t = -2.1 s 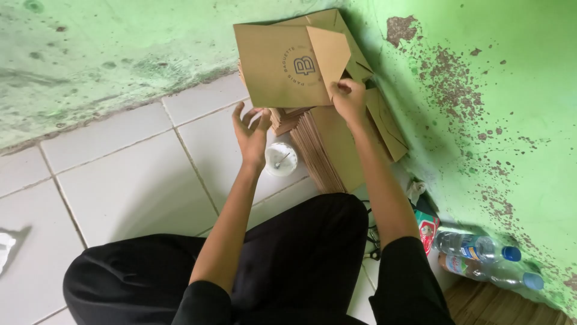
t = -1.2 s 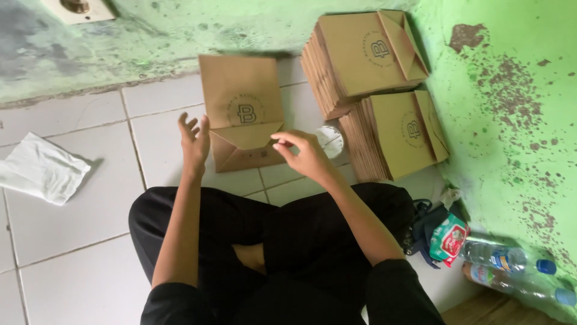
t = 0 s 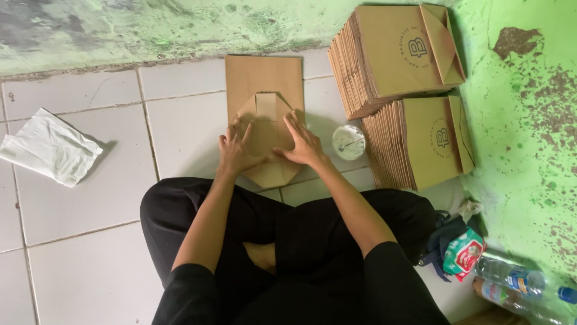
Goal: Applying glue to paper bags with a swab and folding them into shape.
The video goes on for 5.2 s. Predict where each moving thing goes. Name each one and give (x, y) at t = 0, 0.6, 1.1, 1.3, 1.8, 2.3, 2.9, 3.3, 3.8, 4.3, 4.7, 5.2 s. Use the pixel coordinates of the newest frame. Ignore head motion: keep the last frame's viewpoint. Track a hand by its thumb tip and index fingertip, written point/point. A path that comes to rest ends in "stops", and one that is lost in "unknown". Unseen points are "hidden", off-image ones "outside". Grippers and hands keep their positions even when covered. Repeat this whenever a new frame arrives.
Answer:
clear plastic glue cup: (348, 142) (348, 142) (348, 142) (348, 142) (348, 142) (348, 142) (348, 142) (348, 142) (348, 142) (348, 143) (355, 151) (349, 147)
small glue swab: (349, 143) (349, 143) (349, 143) (349, 143) (349, 143) (349, 143) (349, 143) (349, 143) (353, 140) (357, 141) (365, 137) (364, 134)
left hand: (271, 162)/(252, 123) (267, 150)/(249, 117) (242, 144)/(237, 112) (228, 144)/(238, 122) (228, 149)/(233, 127) (231, 150)/(233, 125) (233, 153)/(237, 120) (270, 150)/(274, 137) (318, 167)/(321, 154) (364, 162)/(332, 122) (366, 176)/(346, 129) (372, 164)/(335, 127)
right hand: (272, 151)/(285, 114) (290, 139)/(288, 110) (313, 134)/(307, 107) (305, 134)/(296, 122) (318, 136)/(310, 124) (316, 130)/(309, 127) (314, 141)/(307, 132) (353, 127)/(361, 110) (352, 138)/(354, 133) (358, 138)/(357, 133) (367, 132)/(366, 127) (366, 134)/(362, 129)

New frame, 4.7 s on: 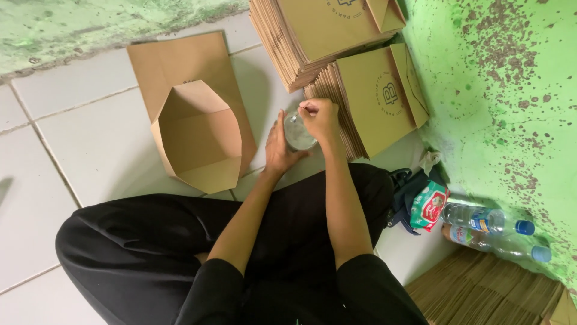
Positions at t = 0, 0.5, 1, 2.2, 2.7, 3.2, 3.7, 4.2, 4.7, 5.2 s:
small glue swab: (300, 115) (297, 113) (297, 111) (292, 118) (272, 109) (168, 132) (159, 143) (157, 142) (158, 126) (163, 140)
left hand: (312, 156)/(280, 110) (313, 144)/(265, 110) (310, 146)/(266, 109) (302, 149)/(265, 112) (217, 166)/(218, 150) (229, 166)/(208, 154) (237, 165)/(210, 154) (240, 167)/(210, 153) (241, 167)/(210, 154) (246, 169)/(215, 156)
right hand: (301, 109)/(300, 104) (299, 113)/(293, 107) (298, 114)/(296, 109) (302, 108)/(306, 98) (285, 94)/(291, 82) (173, 125)/(169, 120) (164, 142)/(159, 143) (161, 139)/(158, 141) (165, 123)/(162, 122) (166, 138)/(162, 137)

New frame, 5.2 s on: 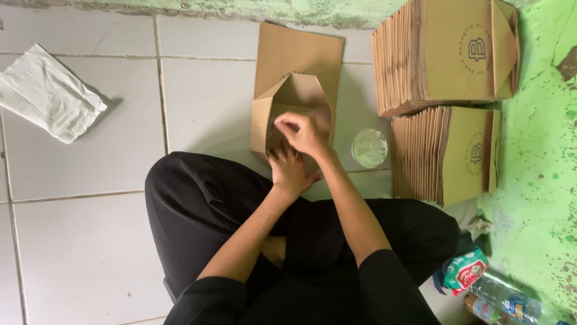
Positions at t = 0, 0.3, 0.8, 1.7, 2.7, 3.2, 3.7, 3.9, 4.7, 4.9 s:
small glue swab: (275, 126) (300, 125) (296, 133) (300, 138) (377, 147) (376, 150) (384, 147) (388, 144) (343, 136) (306, 131)
left hand: (321, 178)/(294, 152) (316, 176)/(292, 153) (317, 176)/(293, 155) (321, 178)/(294, 160) (309, 195)/(295, 159) stops
right hand: (277, 125)/(275, 123) (304, 118)/(304, 114) (298, 129)/(297, 128) (303, 133)/(301, 133) (379, 146)/(379, 142) (379, 146)/(379, 144) (385, 146)/(385, 141) (387, 145)/(385, 138) (358, 126)/(359, 122) (310, 127)/(308, 123)

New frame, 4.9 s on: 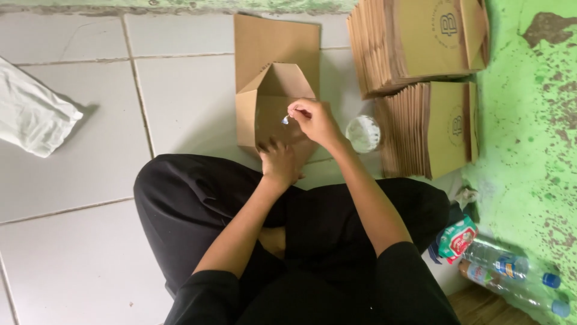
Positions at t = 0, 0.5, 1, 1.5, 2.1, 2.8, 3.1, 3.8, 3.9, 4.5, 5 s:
brown paper bag: (277, 90) (274, 88) (274, 88) (275, 89) (275, 89) (285, 99) (285, 99) (285, 99) (285, 99) (276, 97) (275, 96)
small glue swab: (288, 116) (279, 111) (276, 111) (284, 122) (339, 107) (369, 131) (364, 135) (373, 132) (369, 130) (311, 123) (308, 128)
left hand: (301, 177)/(283, 146) (300, 176)/(276, 148) (300, 177)/(276, 147) (300, 176)/(275, 147) (303, 172)/(276, 147) (350, 157)/(338, 140) (353, 154)/(346, 137) (348, 164)/(344, 154) (334, 160)/(327, 151) (314, 166)/(320, 141) (297, 154)/(326, 144)
right hand: (292, 112)/(289, 108) (283, 105)/(280, 105) (281, 107)/(278, 108) (288, 118)/(287, 119) (347, 100)/(349, 95) (372, 127)/(371, 124) (367, 130)/(365, 128) (384, 122)/(386, 113) (382, 120)/(383, 111) (311, 122)/(311, 122) (311, 128)/(314, 128)

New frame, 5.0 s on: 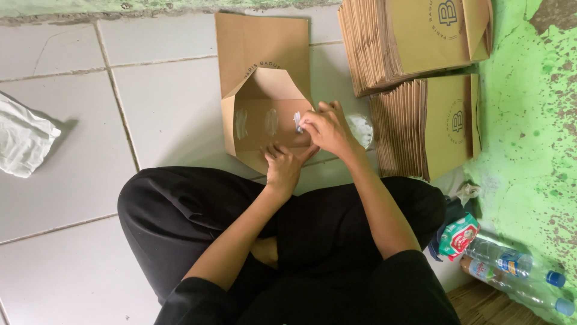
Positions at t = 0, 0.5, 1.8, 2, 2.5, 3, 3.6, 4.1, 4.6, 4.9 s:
small glue swab: (300, 126) (301, 128) (311, 123) (364, 109) (364, 129) (362, 133) stops
left hand: (291, 153)/(320, 142) (288, 153)/(321, 142) (327, 172)/(288, 144) (317, 155)/(291, 152) (283, 156)/(291, 134) (291, 157)/(284, 149) (239, 123)/(243, 122) (245, 145)/(250, 113) (240, 115)/(243, 117) (249, 142)/(253, 119)
right hand: (303, 126)/(306, 126) (306, 128)/(310, 128) (316, 119)/(319, 123) (372, 105)/(378, 105) (376, 128)/(371, 124) (300, 121)/(286, 102) (296, 125)/(285, 109) (290, 116)/(279, 102) (286, 109)/(282, 105) (282, 134)/(285, 102)

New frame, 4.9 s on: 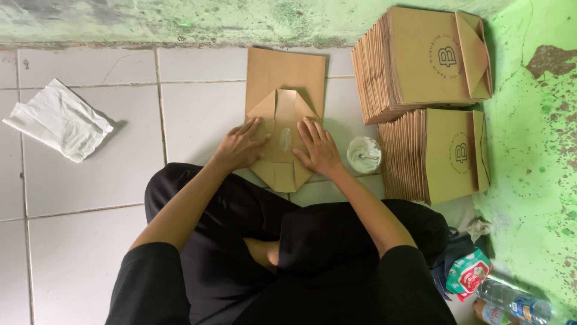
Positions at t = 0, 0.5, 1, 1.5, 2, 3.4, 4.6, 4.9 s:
brown paper bag: (285, 117) (286, 120) (292, 127) (292, 125) (292, 125) (292, 125) (286, 127) (285, 127)
small glue swab: (369, 157) (369, 157) (369, 157) (373, 155) (386, 140) (381, 148) (266, 124) (276, 107)
left hand: (263, 157)/(269, 136) (264, 155)/(273, 135) (277, 157)/(269, 156) (357, 180)/(349, 129) (377, 170)/(358, 125) (363, 180)/(362, 134) (261, 144)/(267, 117) (262, 143)/(263, 109)
right hand: (293, 150)/(298, 123) (295, 172)/(298, 153) (363, 159)/(383, 138) (377, 155)/(376, 151) (394, 138)/(394, 133) (400, 138)/(400, 133) (272, 123)/(268, 121) (282, 108)/(277, 107)

